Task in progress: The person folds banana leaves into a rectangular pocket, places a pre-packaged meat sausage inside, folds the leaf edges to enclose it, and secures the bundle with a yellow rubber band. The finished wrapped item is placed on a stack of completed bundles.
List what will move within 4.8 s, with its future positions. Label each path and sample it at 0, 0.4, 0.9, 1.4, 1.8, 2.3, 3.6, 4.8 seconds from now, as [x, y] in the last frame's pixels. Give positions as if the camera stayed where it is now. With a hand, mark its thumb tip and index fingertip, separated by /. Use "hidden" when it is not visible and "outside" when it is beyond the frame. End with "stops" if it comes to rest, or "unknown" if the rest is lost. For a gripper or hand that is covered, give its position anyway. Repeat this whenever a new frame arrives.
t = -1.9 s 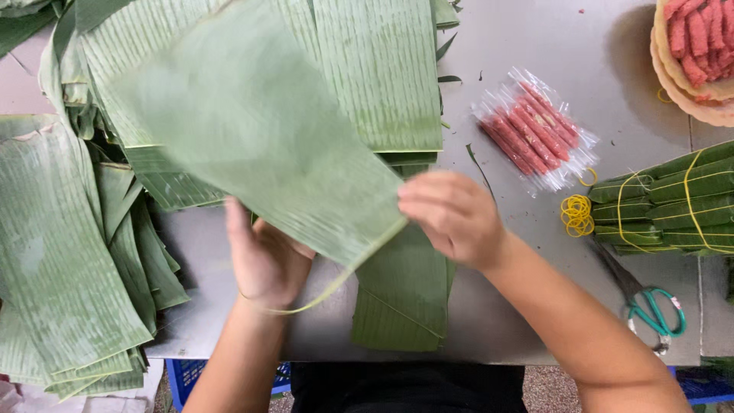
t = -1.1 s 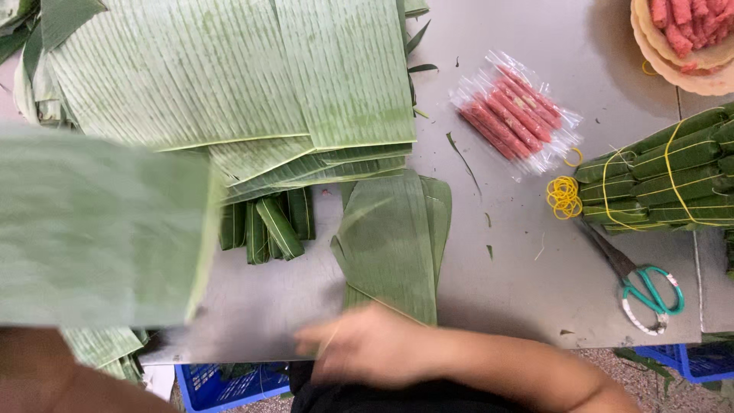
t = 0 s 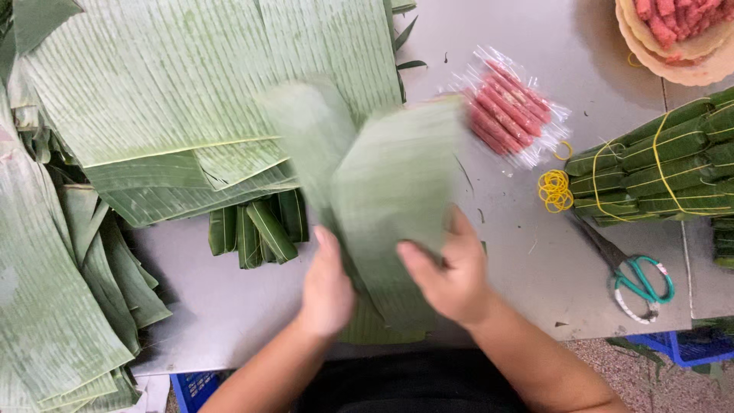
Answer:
banana leaf wrapper: [373, 206] [340, 218] [387, 222] [387, 277] [386, 237] [385, 230] [380, 233] [380, 248]
plastic-wrapped pink sausage: hidden hidden hidden hidden [516, 120] [389, 269] hidden hidden
left hand: [324, 228]/[369, 218] [329, 228]/[354, 223] [393, 274]/[410, 264] [386, 235]/[398, 238] [380, 297]/[403, 276] [379, 283]/[373, 256] [379, 281]/[378, 260] [378, 311]/[391, 289]
right hand: [416, 249]/[422, 222] [535, 228]/[526, 270] [417, 257]/[420, 213] [419, 325]/[397, 291] [495, 142]/[503, 127] [412, 273]/[414, 258] [400, 278]/[394, 254] [404, 277]/[389, 248]

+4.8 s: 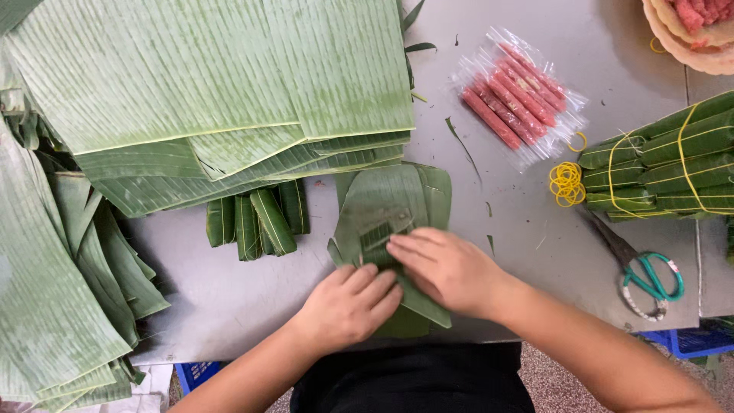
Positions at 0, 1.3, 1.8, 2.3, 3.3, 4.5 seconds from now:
banana leaf wrapper: [384, 241] [388, 240] [380, 216] [373, 246] [401, 306] [436, 296]
left hand: [381, 305]/[394, 283] [381, 272]/[379, 252] [371, 236]/[364, 202] [390, 271]/[386, 233] [399, 319]/[415, 253] [416, 323]/[433, 257]
right hand: [408, 271]/[393, 240] [399, 264]/[391, 243] [393, 232]/[386, 205] [401, 266]/[393, 215] [411, 332]/[391, 283] [444, 265]/[433, 259]

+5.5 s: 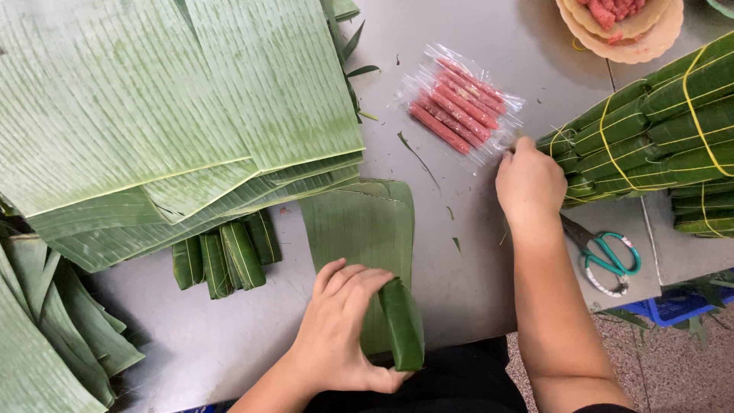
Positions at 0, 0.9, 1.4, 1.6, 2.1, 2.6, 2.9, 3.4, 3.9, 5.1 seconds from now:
banana leaf wrapper: [401, 324] [375, 308] [339, 277] [270, 251] [353, 279] [340, 344] [265, 341] [177, 284] stops
yellow rubber band: hidden [382, 262] [347, 281] [350, 285] [361, 274] [376, 328] [293, 330] hidden hidden hidden
large banana leaf sheet: [120, 103] [120, 103] [120, 103] [120, 103] [120, 103] [120, 103] [120, 103] [110, 129] [167, 132] [113, 123]
pale banana leaf strip: [281, 80] [281, 80] [281, 80] [281, 80] [281, 80] [281, 80] [281, 80] [271, 106] [392, 80] hidden
left hand: [404, 370]/[389, 278] [380, 347]/[353, 262] [343, 305]/[348, 229] [310, 292]/[280, 214] [376, 311]/[323, 235] [341, 391]/[351, 283] [278, 370]/[259, 276] [221, 287]/[212, 245] [229, 204]/[218, 167] [214, 208]/[233, 186]
right hand: [509, 153]/[520, 155] [395, 261]/[391, 274] [364, 326]/[370, 309] [429, 340]/[414, 336] [384, 309]/[355, 288] [380, 287]/[359, 291] [323, 239]/[320, 245] [327, 203]/[304, 189] [449, 152]/[446, 144] [576, 48]/outside

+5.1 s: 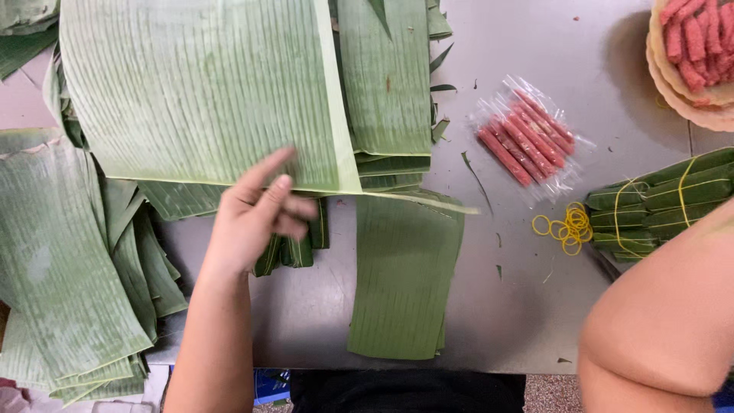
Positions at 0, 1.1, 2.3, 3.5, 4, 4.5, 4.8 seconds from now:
large banana leaf sheet: [212, 92] [210, 99] [270, 133] [301, 148] [317, 172] [137, 188] [258, 155]
pale banana leaf strip: hidden [37, 227] [38, 281] stops
left hand: [285, 185]/[302, 169] [21, 242]/outside [235, 261]/[228, 211] [162, 202]/[186, 187] [293, 228]/[300, 211] [151, 205]/[168, 183] [303, 249]/[306, 221]
right hand: [681, 101]/[702, 55] [334, 325]/[311, 304] [481, 199]/[462, 153] [436, 256]/[423, 276] [364, 273]/[351, 258] [465, 247]/[459, 285] [351, 285]/[342, 272]

